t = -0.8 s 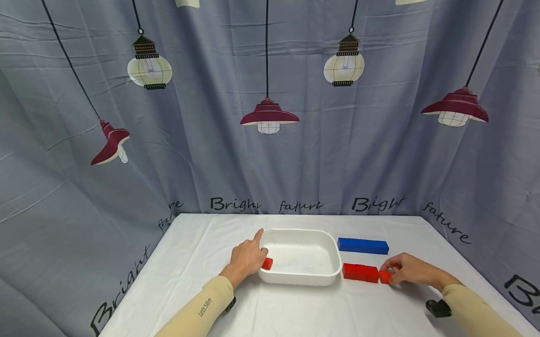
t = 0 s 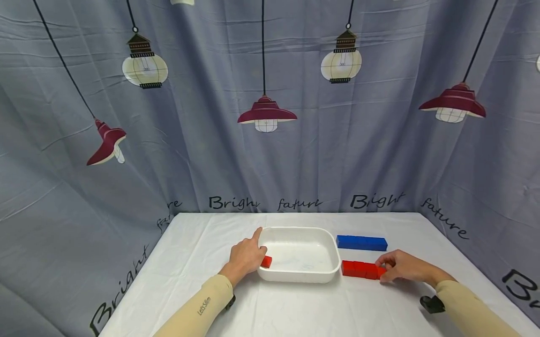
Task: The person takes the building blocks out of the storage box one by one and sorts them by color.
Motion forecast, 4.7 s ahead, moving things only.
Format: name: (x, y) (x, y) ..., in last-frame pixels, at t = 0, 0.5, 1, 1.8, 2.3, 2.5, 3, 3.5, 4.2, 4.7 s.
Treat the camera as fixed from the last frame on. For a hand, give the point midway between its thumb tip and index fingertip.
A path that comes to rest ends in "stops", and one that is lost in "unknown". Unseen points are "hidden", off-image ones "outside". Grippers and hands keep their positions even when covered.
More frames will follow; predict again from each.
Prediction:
right hand: (385, 273) (383, 273) (384, 275) (383, 266) (374, 254) (367, 250) (348, 242) (328, 239) (304, 240) (295, 245)

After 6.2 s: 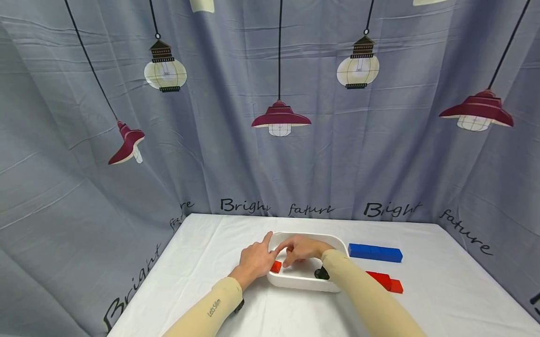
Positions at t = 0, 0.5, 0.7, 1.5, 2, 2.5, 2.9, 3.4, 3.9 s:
small red block: (276, 267) (276, 267) (276, 268) (286, 261) (310, 251) (336, 247) (364, 253) (390, 265) (405, 280)
right hand: (286, 261) (283, 264) (284, 266) (296, 260) (319, 252) (345, 248) (373, 254) (399, 267) (415, 281)

